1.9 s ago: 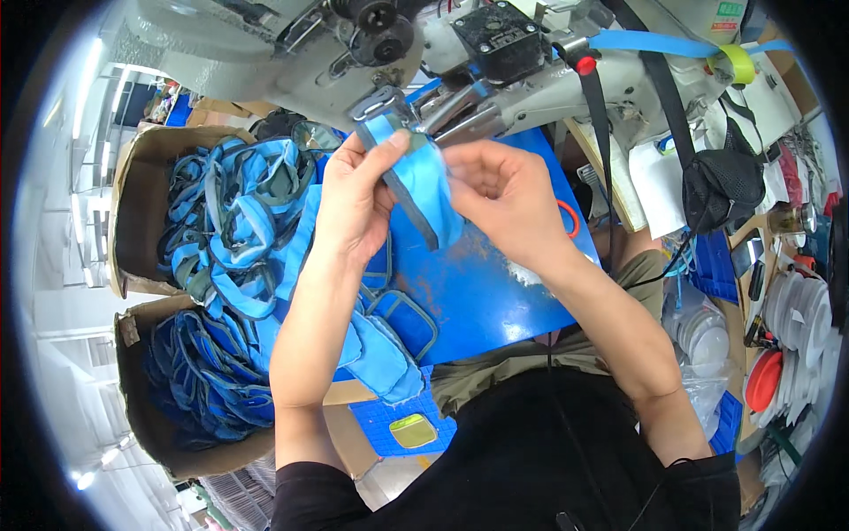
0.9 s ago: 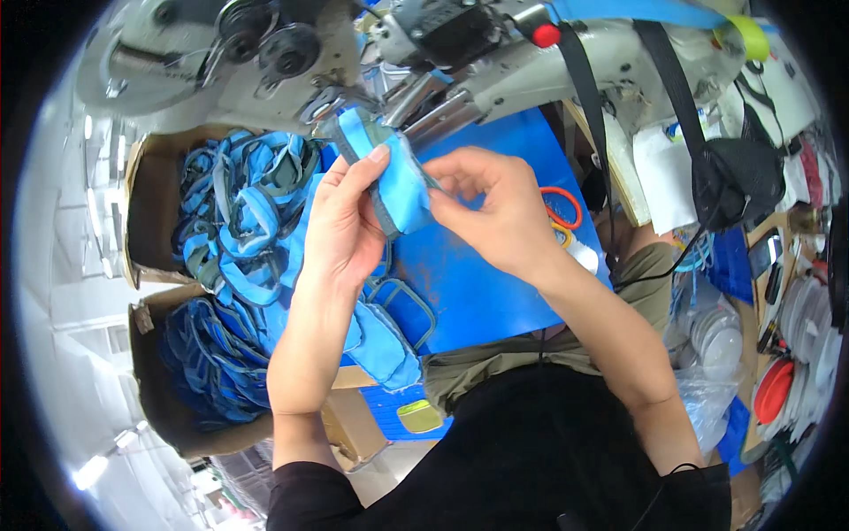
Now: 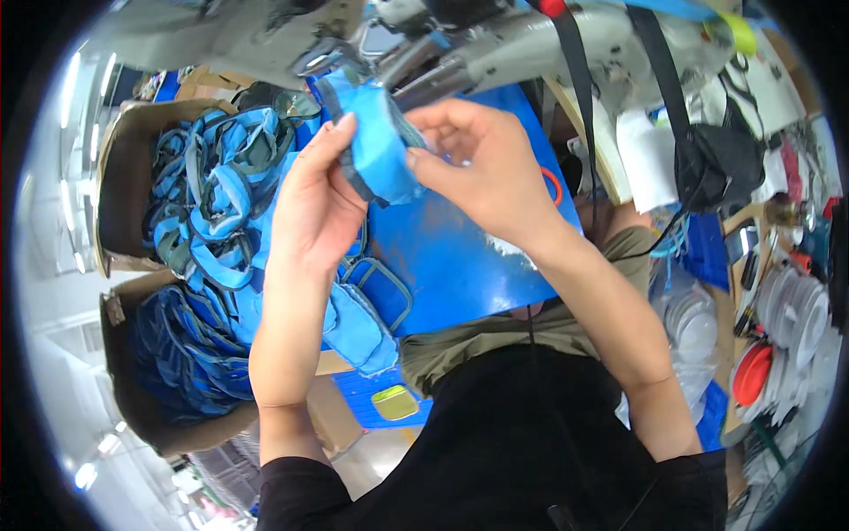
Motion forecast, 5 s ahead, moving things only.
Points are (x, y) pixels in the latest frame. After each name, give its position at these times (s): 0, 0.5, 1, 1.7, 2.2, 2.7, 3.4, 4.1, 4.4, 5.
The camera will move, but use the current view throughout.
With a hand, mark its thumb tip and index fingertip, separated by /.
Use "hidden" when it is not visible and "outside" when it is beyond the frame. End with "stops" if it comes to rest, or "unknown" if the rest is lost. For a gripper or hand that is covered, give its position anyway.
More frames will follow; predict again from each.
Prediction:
blue and gray zippered pouch: (374, 141) (378, 141) (382, 134) (370, 155) (375, 141) (374, 140) (371, 135) (371, 124) (391, 117) (407, 116)
left hand: (347, 121)/(365, 118) (370, 119)/(381, 116) (374, 93)/(385, 96) (323, 112)/(351, 100) (365, 124)/(375, 115) (357, 101)/(366, 95) (356, 118)/(352, 103) (365, 118)/(363, 98) (327, 108)/(341, 87) (365, 34)/(368, 30)
right hand: (409, 160)/(406, 133) (410, 163)/(409, 139) (406, 140)/(403, 119) (401, 132)/(403, 110) (407, 143)/(408, 122) (405, 133)/(402, 108) (402, 141)/(402, 125) (398, 154)/(410, 133) (472, 175)/(479, 157) (540, 249)/(541, 236)

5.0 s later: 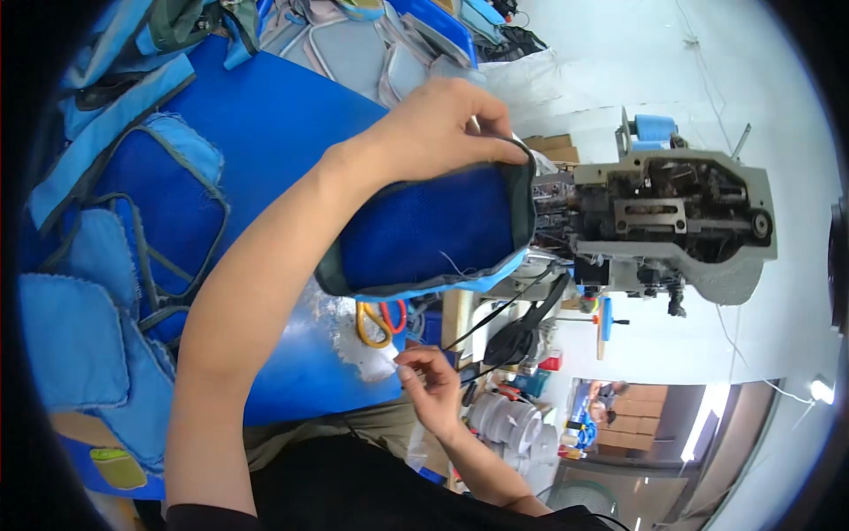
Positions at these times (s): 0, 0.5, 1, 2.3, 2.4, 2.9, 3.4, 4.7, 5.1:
blue and gray zippered pouch: (427, 226) (427, 230) (415, 212) (464, 245) (463, 246) (436, 255) (444, 247) (290, 415) (335, 423)
red and yellow handled scissors: (378, 316) (378, 316) (378, 316) (374, 299) (369, 305) (409, 373) (494, 345) (401, 377) (401, 377)
left hand: (505, 157)/(498, 147) (520, 151)/(505, 131) (533, 137)/(516, 117) (511, 203)/(489, 195) (505, 209)/(490, 192) (445, 239)/(440, 213) (444, 253)/(443, 229) (214, 376)/(255, 361) (272, 429)/(311, 409)
right hand: (401, 371)/(404, 360) (370, 376)/(374, 362) (370, 376)/(370, 365) (368, 339)/(391, 304) (364, 341)/(387, 304) (403, 417)/(401, 356) (527, 362)/(467, 329) outside outside

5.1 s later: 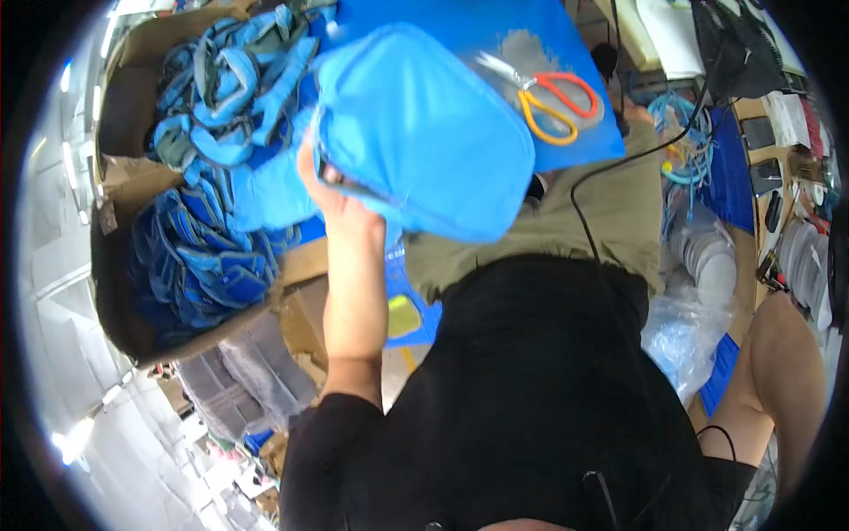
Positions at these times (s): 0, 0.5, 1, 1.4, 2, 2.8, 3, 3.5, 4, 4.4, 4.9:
blue and gray zippered pouch: (422, 133) (480, 106) (519, 163) (514, 202) (522, 184) (544, 180) (538, 176) (524, 153) (519, 154) (528, 148) (536, 145)
left hand: (308, 120)/(327, 100) (557, 163)/(556, 147) (494, 139)/(505, 101) (477, 153)/(515, 154) (526, 138)/(526, 140) (463, 152)/(492, 150) (438, 149)/(487, 139) (413, 131)/(459, 120) (403, 142)/(453, 123) (426, 108)/(480, 108) (444, 87)/(486, 87)
right hand: (503, 377)/(385, 349) (556, 113)/(558, 33) (543, 138)/(552, 121) (539, 154)/(545, 184) (535, 135)/(536, 140) (594, 103)/(579, 119) (618, 96)/(596, 110) (602, 77)/(569, 90) (614, 84)/(585, 92) (619, 70)/(592, 78) (619, 78)/(590, 87)

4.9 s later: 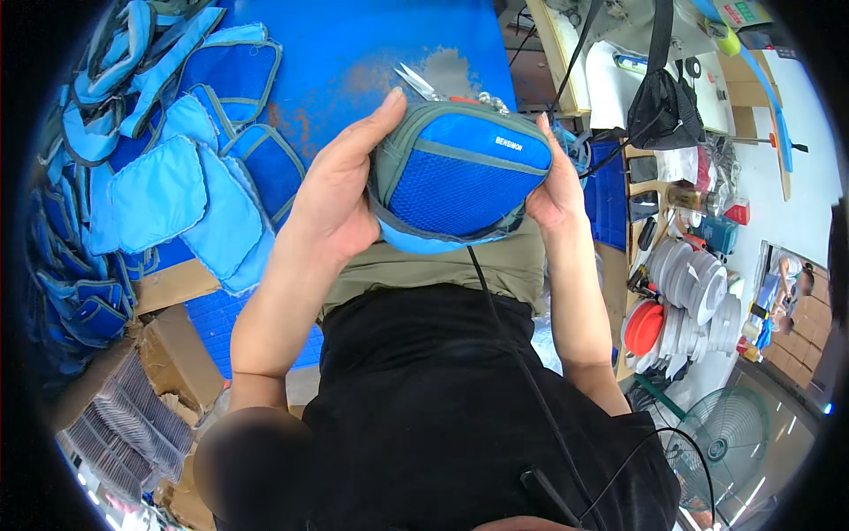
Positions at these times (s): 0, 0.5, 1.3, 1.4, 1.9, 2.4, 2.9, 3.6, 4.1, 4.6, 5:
blue and gray zippered pouch: (458, 175) (434, 156) (422, 142) (421, 121) (433, 130) (426, 215) (412, 230) (376, 277) (380, 257) (433, 268) (427, 236)
light blue binding strip: hidden hidden hidden hidden hidden hidden (435, 184) (452, 225) (464, 256) (462, 216) (467, 175)
left hand: (387, 94)/(439, 108) (305, 99)/(348, 93) (315, 92)/(315, 83) (311, 92)/(308, 89) (429, 159)/(418, 138) (413, 160)/(428, 124) (407, 194)/(413, 181) (402, 256)/(386, 230) (340, 289)/(318, 277) (418, 233)/(448, 206) (418, 210)/(394, 198)
right hand: (548, 119)/(515, 121) (556, 111)/(517, 105) (508, 133)/(521, 121) (515, 129)/(511, 111) (471, 151)/(465, 119) (466, 193)/(457, 150) (447, 188)/(442, 185) (415, 257)/(399, 256) (499, 272)/(514, 278) (491, 182)/(452, 238) (486, 193)/(480, 165)

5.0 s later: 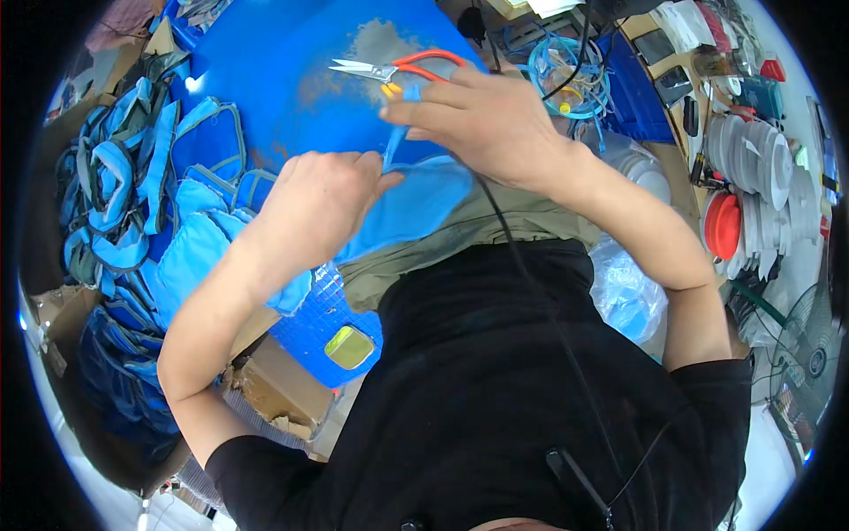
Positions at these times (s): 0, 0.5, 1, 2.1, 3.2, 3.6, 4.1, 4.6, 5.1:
blue and gray zippered pouch: (405, 206) (353, 243) (375, 215) (343, 225) (212, 114) (298, 139) (301, 149) (299, 157) (307, 152)
light blue binding strip: (397, 135) (463, 157) (419, 131) (456, 125) (617, 111) (604, 112) (538, 121) (589, 163) (579, 91)
left hand: (384, 186)/(358, 185) (296, 219)/(285, 214) (381, 182)/(371, 174) (343, 163)/(305, 165) (165, 160)/(154, 160) (345, 186)/(287, 133) (327, 136)/(325, 138) (324, 154)/(313, 166) (326, 147)/(313, 166)
right hand: (427, 142)/(404, 119) (532, 152)/(551, 137) (487, 128)/(499, 104) (530, 54)/(556, 51) (658, 123)/(652, 137) (651, 142)/(648, 135) (357, 126)/(369, 113) (691, 109)/(687, 131) (628, 114)/(626, 110)

